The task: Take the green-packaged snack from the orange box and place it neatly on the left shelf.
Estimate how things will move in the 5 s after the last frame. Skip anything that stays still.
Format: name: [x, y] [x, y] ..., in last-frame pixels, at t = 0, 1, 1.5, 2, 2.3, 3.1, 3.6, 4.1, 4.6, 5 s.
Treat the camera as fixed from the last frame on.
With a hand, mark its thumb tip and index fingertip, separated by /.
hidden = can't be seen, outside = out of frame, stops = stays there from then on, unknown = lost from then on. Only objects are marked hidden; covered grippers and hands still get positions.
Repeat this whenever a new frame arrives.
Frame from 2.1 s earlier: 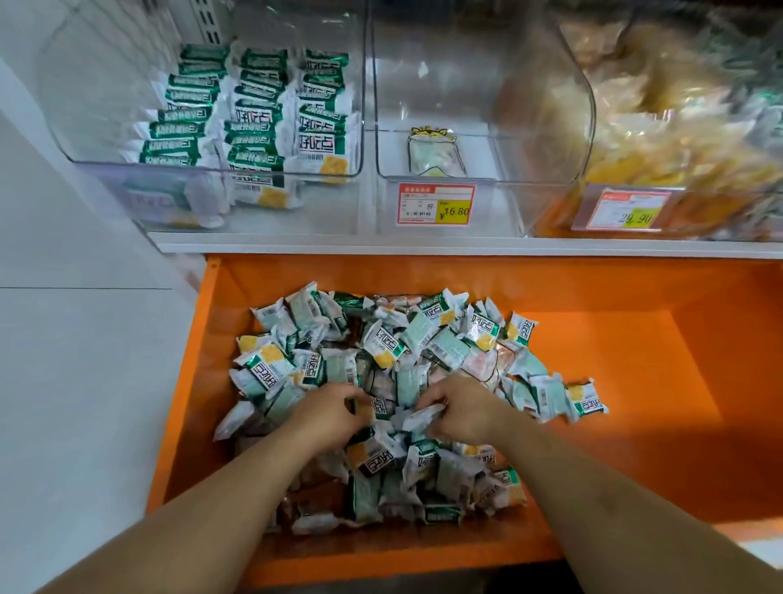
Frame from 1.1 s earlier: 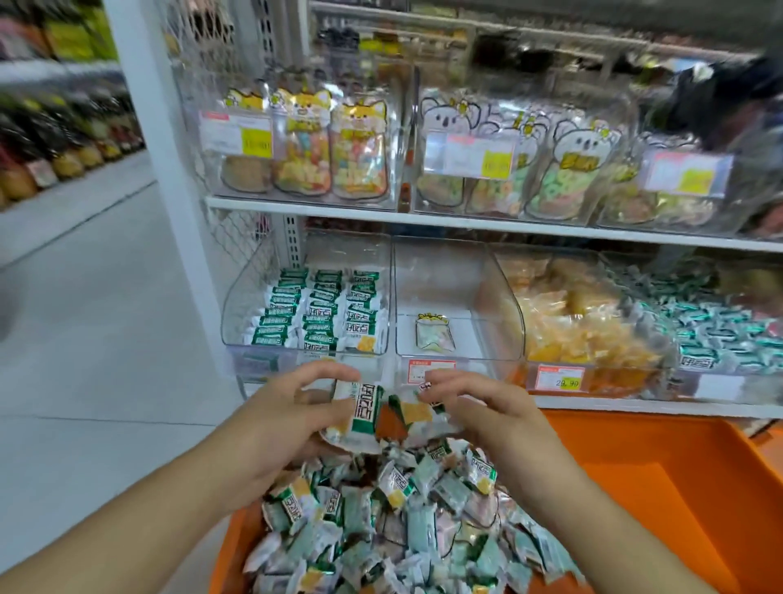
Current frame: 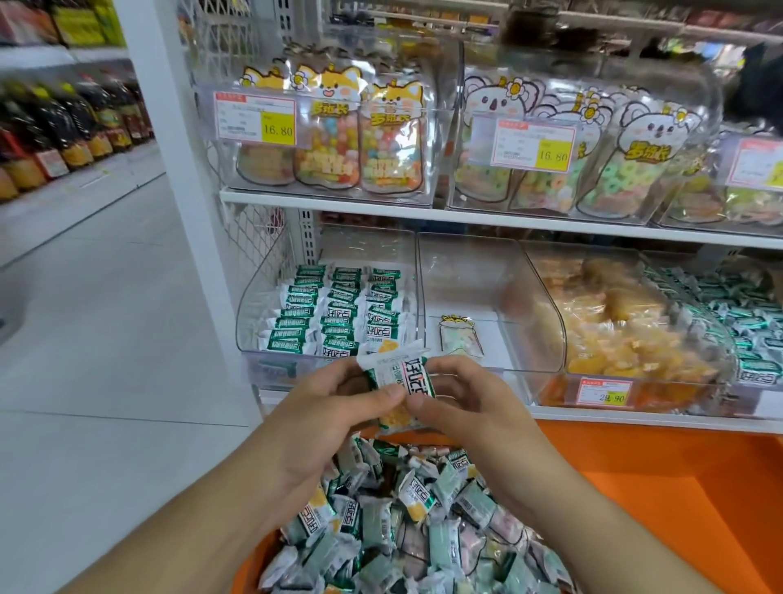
green and white snack packet: [399, 387] [337, 344] [338, 356] [335, 365] [336, 372] stops
green and white snack packet: [391, 365] [345, 333] [339, 345] [336, 354] [337, 358] [338, 356] [341, 353] [336, 354] stops
left hand: [400, 393]/[398, 372] [284, 364]/[307, 323] [290, 366]/[326, 316] [291, 362]/[327, 331] [291, 370]/[325, 342] [301, 368]/[326, 354] [302, 370]/[327, 356] [306, 376]/[325, 360] [384, 443]/[402, 426] outside/[417, 558]
right hand: [409, 397]/[416, 370] [339, 353]/[337, 320] [334, 344]/[329, 332] [337, 355]/[332, 339] [339, 360]/[332, 346] [344, 361]/[338, 349] [341, 362]/[346, 329] [335, 357]/[341, 334] [430, 425]/[424, 425] [454, 551]/[451, 503]

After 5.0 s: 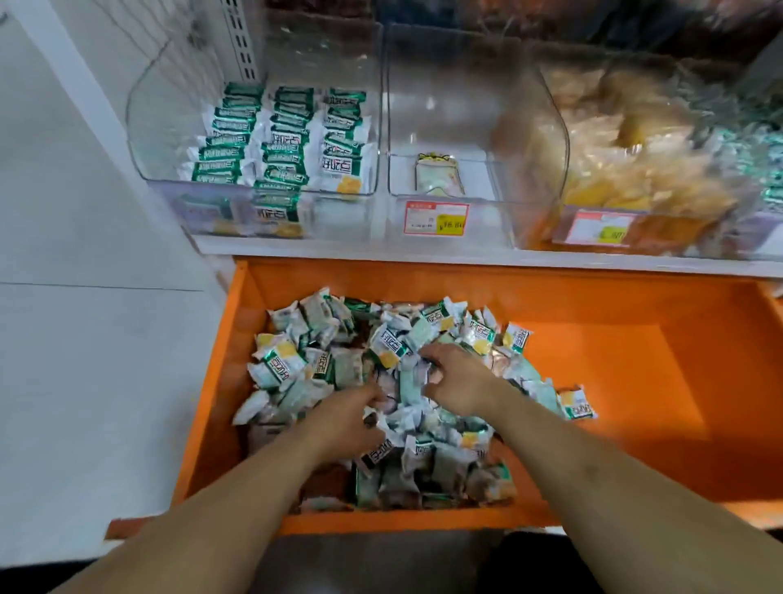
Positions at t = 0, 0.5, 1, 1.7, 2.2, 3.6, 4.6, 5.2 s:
green and white snack packet: [382, 423] [377, 439] [352, 322] [328, 206] [324, 203] [344, 187] stops
green and white snack packet: [414, 380] [419, 393] [420, 275] [296, 182] [328, 177] [341, 167] [344, 171] [342, 165]
left hand: [385, 433]/[386, 397] [391, 427]/[379, 412] [361, 288]/[355, 301] [319, 214]/[332, 207] [328, 211]/[321, 170] [336, 192]/[353, 151] [346, 205]/[353, 131] [358, 201]/[352, 124]
right hand: [422, 390]/[422, 351] [426, 401]/[431, 388] [420, 285]/[424, 256] [368, 229]/[340, 177] [344, 219]/[341, 181] [387, 160]/[384, 113] [388, 175]/[370, 115] [393, 182]/[365, 123]

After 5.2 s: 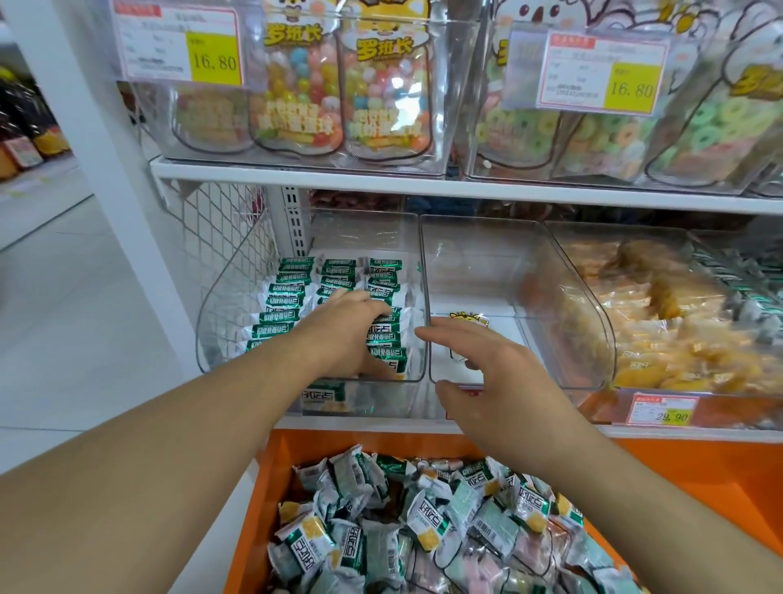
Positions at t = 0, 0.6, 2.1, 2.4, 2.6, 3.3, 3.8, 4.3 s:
green and white snack packet: hidden hidden [385, 520] [417, 547] [396, 467] [427, 437] [425, 426] [384, 348]
green and white snack packet: hidden hidden [440, 491] [467, 510] [474, 471] [447, 423] [442, 409] [373, 319]
left hand: [401, 378]/[393, 301] [431, 460]/[431, 440] [395, 547]/[385, 514] [417, 529]/[418, 507] [406, 516]/[378, 413] [423, 448]/[406, 420] [438, 461]/[405, 364] [388, 346]/[384, 299]
right hand: [442, 378]/[414, 324] [498, 474]/[485, 460] [467, 487]/[454, 486] [496, 511]/[472, 488] [511, 486]/[490, 459] [466, 455]/[467, 420] [434, 444]/[437, 398] [459, 339]/[458, 307]

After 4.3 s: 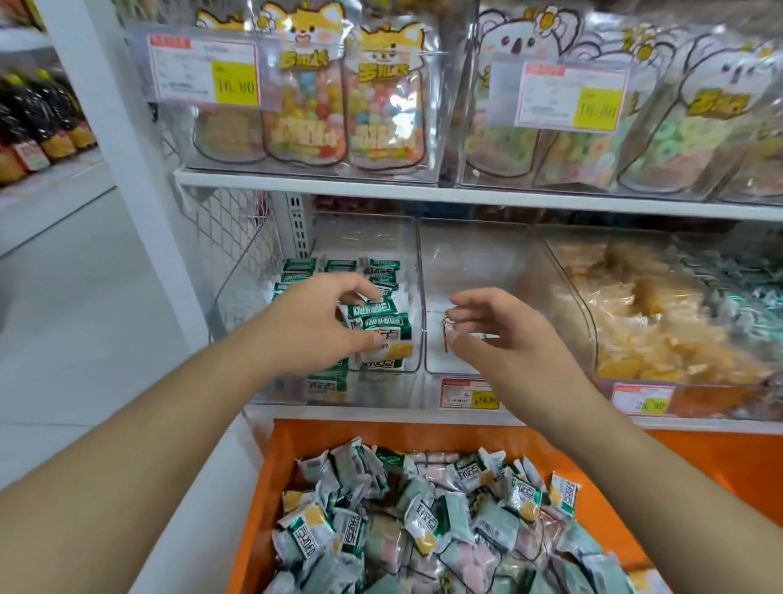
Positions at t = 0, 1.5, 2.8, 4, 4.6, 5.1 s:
green and white snack packet: [383, 340] [385, 379] [377, 388] stops
green and white snack packet: [373, 314] [391, 359] [384, 363] stops
left hand: [387, 338]/[383, 295] [387, 356]/[399, 339] [376, 369]/[382, 352] [401, 330]/[384, 280] [403, 328]/[397, 292] [399, 316]/[396, 287]
right hand: [451, 331]/[451, 302] [441, 354]/[436, 329] [436, 369]/[422, 327] [434, 369]/[423, 324] [431, 371]/[422, 319] [442, 372]/[431, 318]

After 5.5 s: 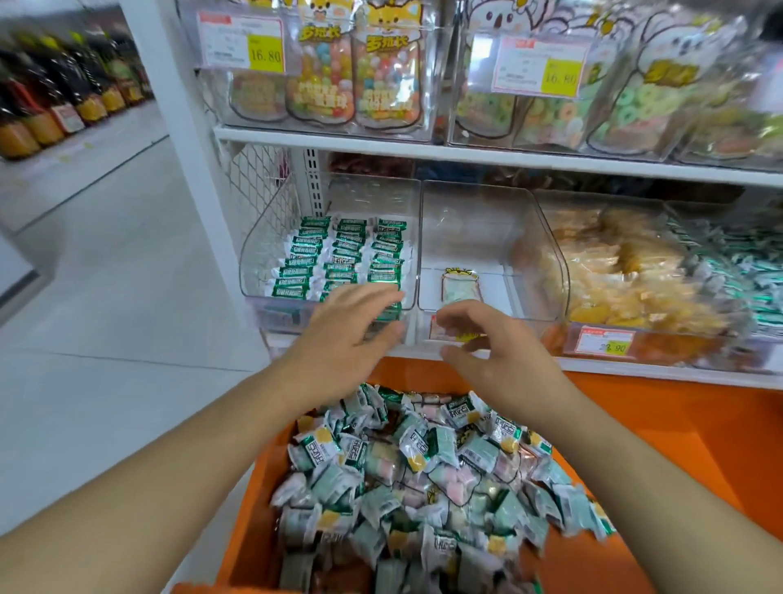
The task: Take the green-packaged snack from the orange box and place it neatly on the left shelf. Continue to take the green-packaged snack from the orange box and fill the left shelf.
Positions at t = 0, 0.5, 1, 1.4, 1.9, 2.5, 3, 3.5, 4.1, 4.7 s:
small stack of green snack packets: hidden [417, 443] [419, 443] [409, 432] [410, 443] [419, 437] [423, 443] [422, 447] [399, 396] [376, 376]
green and white snack packet: hidden hidden [504, 432] [504, 432] [504, 432] [504, 432] [501, 426] [495, 449] [465, 398] [418, 387]
left hand: [403, 318]/[408, 286] [384, 467]/[374, 445] [426, 457]/[407, 450] [407, 448]/[383, 425] [404, 459]/[394, 449] [421, 445]/[387, 435] [435, 453]/[411, 442] [433, 450]/[405, 437] [409, 417]/[397, 402] [380, 443]/[385, 383]
right hand: [444, 345]/[436, 318] [444, 460]/[444, 423] [433, 466]/[436, 422] [436, 432]/[442, 422] [419, 452]/[437, 451] [427, 443]/[453, 466] [490, 425]/[494, 411] [491, 454]/[500, 442] [468, 399]/[471, 381] [422, 386]/[417, 364]

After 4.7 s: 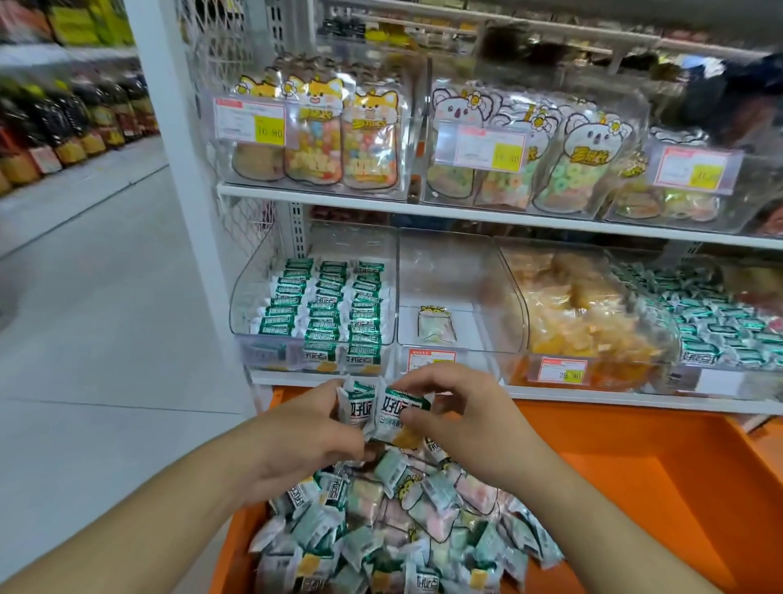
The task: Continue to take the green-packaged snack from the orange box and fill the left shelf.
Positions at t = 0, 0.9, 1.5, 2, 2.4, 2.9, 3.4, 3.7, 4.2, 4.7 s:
small stack of green snack packets: [360, 405] [372, 406] [354, 339] [294, 261] stops
green and white snack packet: [399, 414] [376, 389] [363, 321] [295, 246] [295, 243] [295, 242] [297, 245] [297, 245] [297, 245] hidden
left hand: [365, 466]/[367, 413] [349, 444]/[371, 366] [295, 357]/[301, 305] [264, 328]/[280, 301] [283, 361]/[295, 337] [262, 333]/[285, 301] [277, 347]/[277, 313] [306, 413]/[310, 381] [341, 454]/[338, 408] [341, 449]/[345, 428]
right hand: [402, 412]/[398, 392] [363, 434]/[361, 370] [338, 359]/[355, 305] [283, 269]/[298, 236] [287, 262]/[297, 234] [288, 260]/[312, 226] [306, 279]/[320, 269] [344, 433]/[344, 417] [356, 466]/[373, 430] [354, 444]/[353, 422]

